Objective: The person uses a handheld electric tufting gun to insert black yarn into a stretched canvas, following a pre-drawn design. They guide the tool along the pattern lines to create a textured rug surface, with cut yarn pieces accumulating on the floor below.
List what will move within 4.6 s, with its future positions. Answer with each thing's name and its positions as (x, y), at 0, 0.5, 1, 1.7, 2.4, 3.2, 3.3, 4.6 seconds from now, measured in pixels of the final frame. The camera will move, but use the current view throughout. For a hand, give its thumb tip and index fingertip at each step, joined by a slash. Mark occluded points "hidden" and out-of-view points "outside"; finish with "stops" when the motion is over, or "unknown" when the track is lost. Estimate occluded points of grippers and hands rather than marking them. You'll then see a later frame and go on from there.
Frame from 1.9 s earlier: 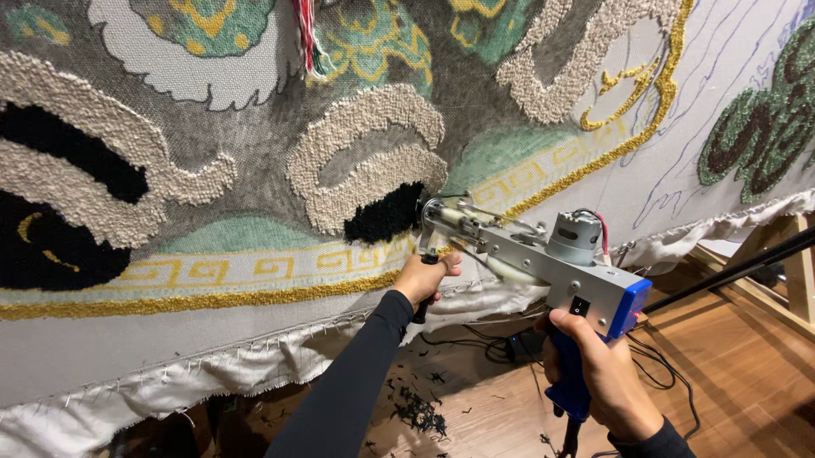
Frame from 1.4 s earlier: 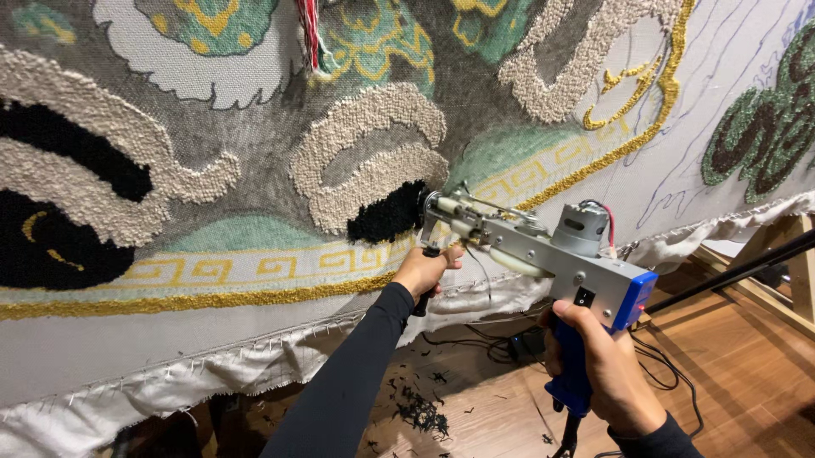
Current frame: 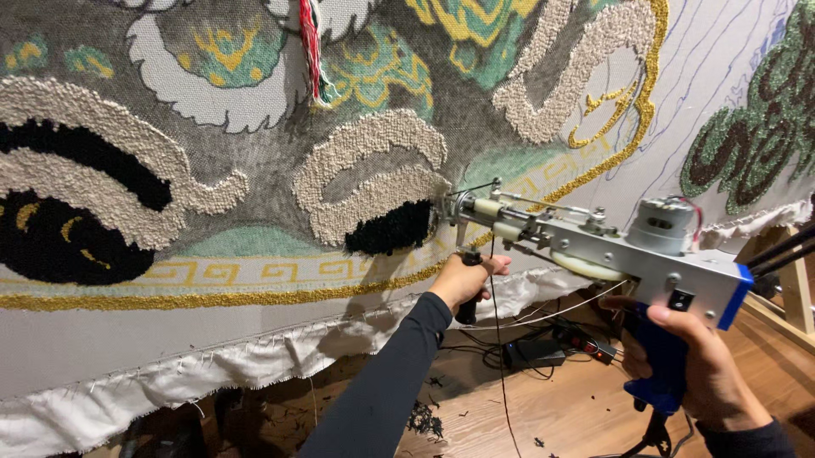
silver and blue tufting gun: (624, 263) (601, 281) (584, 276) (538, 278) (543, 274) (545, 264) (545, 263) (639, 269)
left hand: (500, 260)/(508, 262) (492, 289)/(498, 293) (484, 291)/(486, 296) (455, 271)/(453, 277) (450, 262)/(448, 273) (451, 249)/(446, 259) (451, 248)/(447, 258) (509, 269)/(515, 271)
right hand: (657, 309)/(619, 309) (631, 317)/(618, 341) (610, 313)/(588, 334) (536, 317)/(536, 333) (537, 308)/(536, 329) (539, 297)/(527, 319) (540, 296)/(526, 319) (674, 321)/(621, 311)

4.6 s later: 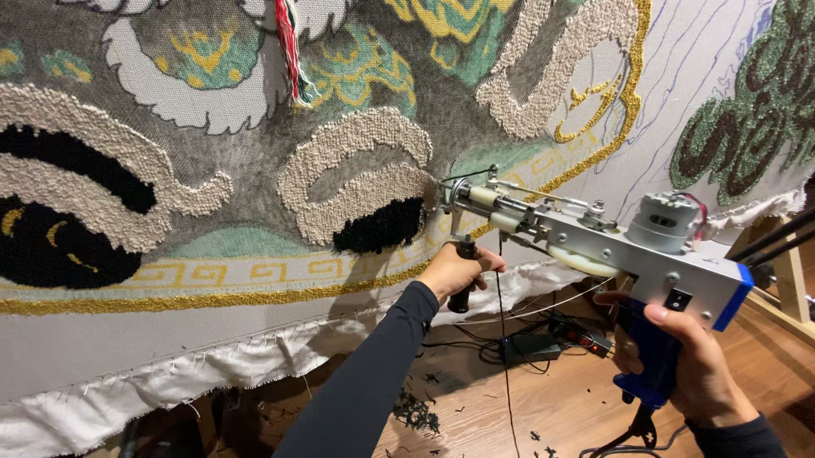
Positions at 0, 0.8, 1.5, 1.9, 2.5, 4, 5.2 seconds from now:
silver and blue tufting gun: (621, 258) (569, 273) (559, 271) (549, 268) (540, 276) (545, 277) (564, 278)
left hand: (495, 261)/(502, 264) (473, 284)/(481, 285) (465, 281)/(465, 292) (459, 277)/(459, 286) (452, 273)/(453, 287) (451, 276)/(453, 289) (461, 297)/(462, 302)
right hand: (654, 309)/(604, 301) (597, 310)/(589, 330) (582, 309)/(556, 321) (569, 307)/(552, 325) (553, 322)/(552, 332) (565, 313)/(556, 341) (592, 318)/(557, 327)

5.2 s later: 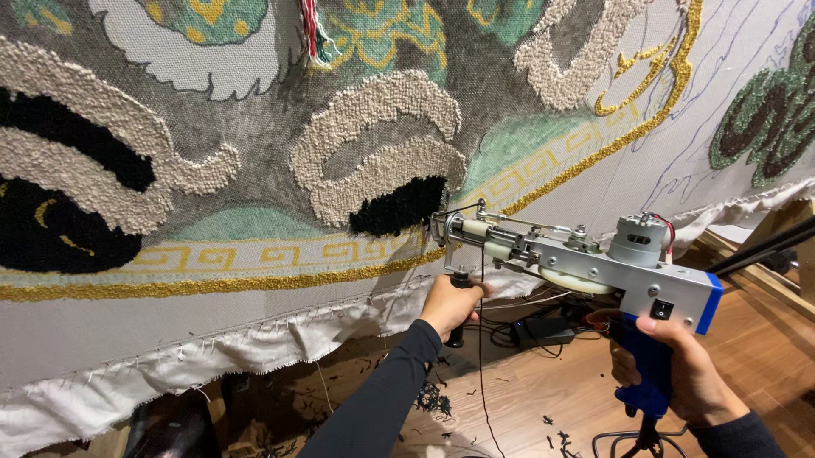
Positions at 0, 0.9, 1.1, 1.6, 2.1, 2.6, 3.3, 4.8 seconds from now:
silver and blue tufting gun: (609, 274) (588, 266) (565, 269) (506, 294) (526, 299) (526, 293) (529, 292) (534, 271)
left hand: (486, 289)/(487, 294) (477, 275)/(470, 287) (462, 268)/(456, 280) (412, 261)/(391, 269) (402, 257)/(386, 260) (402, 251)/(389, 251) (404, 242)/(390, 250) (409, 224)/(390, 225)
right hand: (645, 323)/(600, 328) (615, 309)/(589, 327) (573, 318)/(570, 334) (505, 357)/(514, 329) (513, 346)/(516, 355) (512, 339)/(511, 350) (511, 337)/(506, 345) (519, 316)/(507, 328)

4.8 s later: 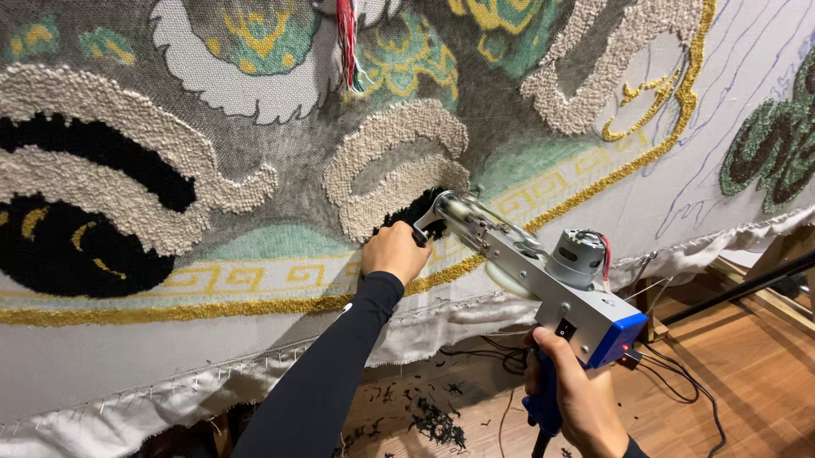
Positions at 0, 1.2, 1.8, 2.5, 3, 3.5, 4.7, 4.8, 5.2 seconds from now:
silver and blue tufting gun: (554, 289) (698, 290) (652, 296) (634, 289) (622, 286) (585, 294) (561, 317) (560, 316) (560, 302)
left hand: (429, 245)/(410, 246) (549, 273)/(544, 269) (527, 302)/(531, 305) (515, 306)/(509, 307) (508, 293)/(502, 303) (478, 284)/(472, 292) (436, 270)/(422, 265) (435, 268)/(421, 263) (433, 257)/(417, 252)
right hand: (543, 332)/(531, 344) (747, 350)/(695, 369) (691, 344)/(666, 367) (670, 336)/(620, 341) (651, 334)/(614, 345) (586, 342)/(587, 354) (543, 358)/(550, 364) (544, 356)/(549, 365) (545, 344)/(548, 360)

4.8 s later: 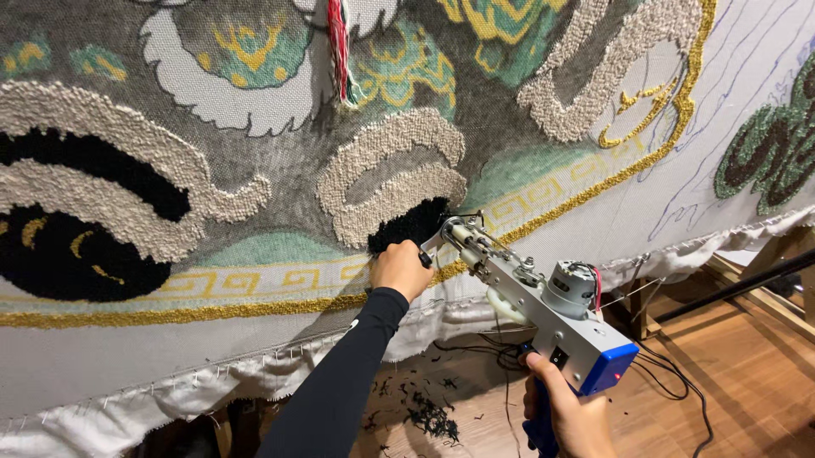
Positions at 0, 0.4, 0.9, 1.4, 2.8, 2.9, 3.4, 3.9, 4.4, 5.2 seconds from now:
silver and blue tufting gun: (550, 318) (550, 305) (553, 302) (557, 304) (655, 292) (652, 291) (633, 285) (618, 281) (636, 282) (618, 283)
left hand: (429, 269)/(415, 264) (427, 258)/(411, 252) (428, 256)/(412, 249) (432, 257)/(415, 253) (528, 295)/(529, 300) (524, 296)/(526, 300) (515, 292)/(515, 301) (507, 285)/(500, 292) (519, 294)/(514, 300) (504, 285)/(507, 291)
right hand: (533, 358)/(538, 366) (534, 347)/(537, 362) (536, 341)/(536, 356) (539, 343)/(540, 355) (694, 347)/(643, 345) (690, 344)/(645, 349) (668, 334)/(646, 350) (644, 327)/(624, 349) (674, 334)/(646, 347) (643, 328)/(631, 349)

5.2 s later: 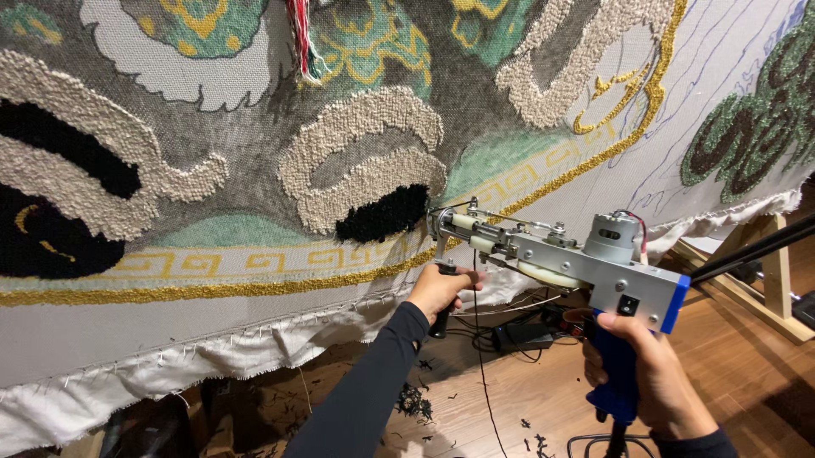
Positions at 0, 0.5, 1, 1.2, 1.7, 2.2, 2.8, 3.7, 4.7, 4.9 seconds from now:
silver and blue tufting gun: (586, 270) (546, 276) (531, 289) (527, 288) (531, 283) (535, 282) (537, 279) (628, 275) (605, 273) (603, 273)
left hand: (476, 272)/(480, 278) (452, 266)/(444, 276) (404, 255)/(393, 265) (402, 255)/(390, 259) (402, 251)/(393, 254) (404, 249)/(393, 249) (408, 246)/(396, 243) (516, 268)/(515, 273) (493, 280)/(501, 282) (497, 282)/(495, 287)
right hand: (606, 313)/(595, 334) (545, 323)/(546, 337) (525, 331)/(521, 344) (519, 331)/(511, 343) (520, 325)/(512, 337) (521, 321)/(511, 335) (523, 320)/(512, 333) (662, 330)/(640, 344) (637, 320)/(612, 336) (637, 319)/(627, 348)

